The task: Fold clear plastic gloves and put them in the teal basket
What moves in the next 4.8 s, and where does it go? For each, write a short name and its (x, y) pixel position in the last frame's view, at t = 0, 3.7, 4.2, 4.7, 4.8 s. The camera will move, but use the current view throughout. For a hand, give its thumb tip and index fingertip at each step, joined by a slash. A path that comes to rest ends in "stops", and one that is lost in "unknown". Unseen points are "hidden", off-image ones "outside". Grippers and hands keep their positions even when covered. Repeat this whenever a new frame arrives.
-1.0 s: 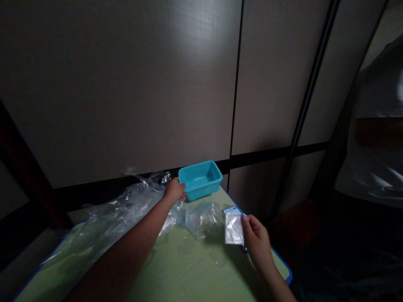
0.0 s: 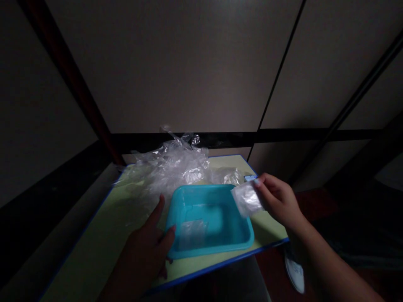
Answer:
folded clear plastic glove: (247, 199) (233, 171) hidden hidden hidden
teal plastic basket: (209, 219) (228, 163) (234, 146) (226, 156) (226, 156)
left hand: (174, 226)/(161, 202) (198, 181)/(184, 158) (166, 190)/(163, 182) (171, 198)/(170, 183) (171, 197)/(170, 183)
right hand: (254, 183)/(256, 193) (251, 152)/(250, 154) (246, 136)/(245, 136) (236, 144)/(236, 149) (236, 141)/(239, 149)

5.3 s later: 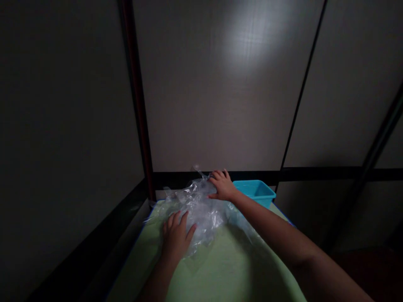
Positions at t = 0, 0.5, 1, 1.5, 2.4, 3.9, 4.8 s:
unfolded clear plastic glove: (203, 191) (204, 168) (207, 197) (191, 217) (205, 229) (210, 273) (213, 266)
left hand: (192, 224)/(188, 213) (190, 220)/(188, 209) (194, 220)/(191, 213) (170, 210)/(186, 205) (209, 241)/(204, 226) (213, 247)/(213, 224) (200, 233)/(194, 233)
right hand: (209, 196)/(209, 182) (214, 155)/(214, 157) (212, 175)/(216, 180) (202, 207)/(208, 210) (217, 221)/(213, 202) (223, 240)/(215, 252) (240, 233)/(240, 232)

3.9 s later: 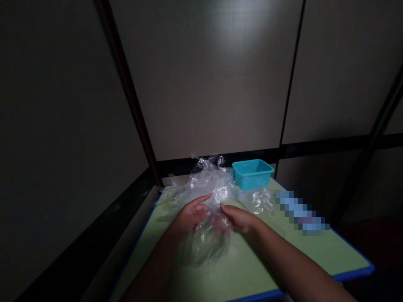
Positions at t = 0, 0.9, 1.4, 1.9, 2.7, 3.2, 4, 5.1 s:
unfolded clear plastic glove: (209, 233) (210, 227) (217, 233) (204, 235) (217, 253) (215, 247) (219, 257) (226, 255)
left hand: (210, 214)/(211, 197) (199, 204)/(194, 205) (200, 206)/(197, 209) (200, 206)/(195, 210) (204, 216)/(201, 222) (201, 209)/(199, 214) (201, 203)/(196, 216) (218, 237)/(217, 218)
right hand: (219, 207)/(214, 219) (232, 199)/(234, 200) (226, 205)/(221, 201) (225, 192)/(214, 207) (219, 200)/(222, 218) (217, 208)/(224, 215) (225, 230)/(222, 221) (230, 257)/(213, 218)

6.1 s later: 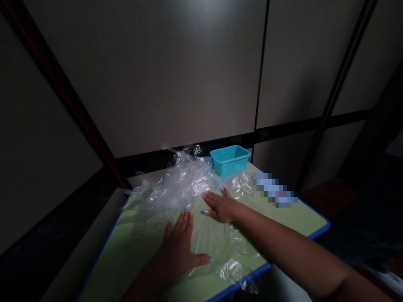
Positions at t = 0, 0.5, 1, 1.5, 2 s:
left hand: (206, 261)/(191, 215) (201, 247)/(193, 211) (201, 254)/(191, 212) (211, 263)/(201, 208) (213, 255)/(205, 211)
right hand: (204, 213)/(201, 196) (202, 239)/(194, 213) (207, 216)/(205, 199) (214, 262)/(193, 219) (215, 263)/(194, 221)

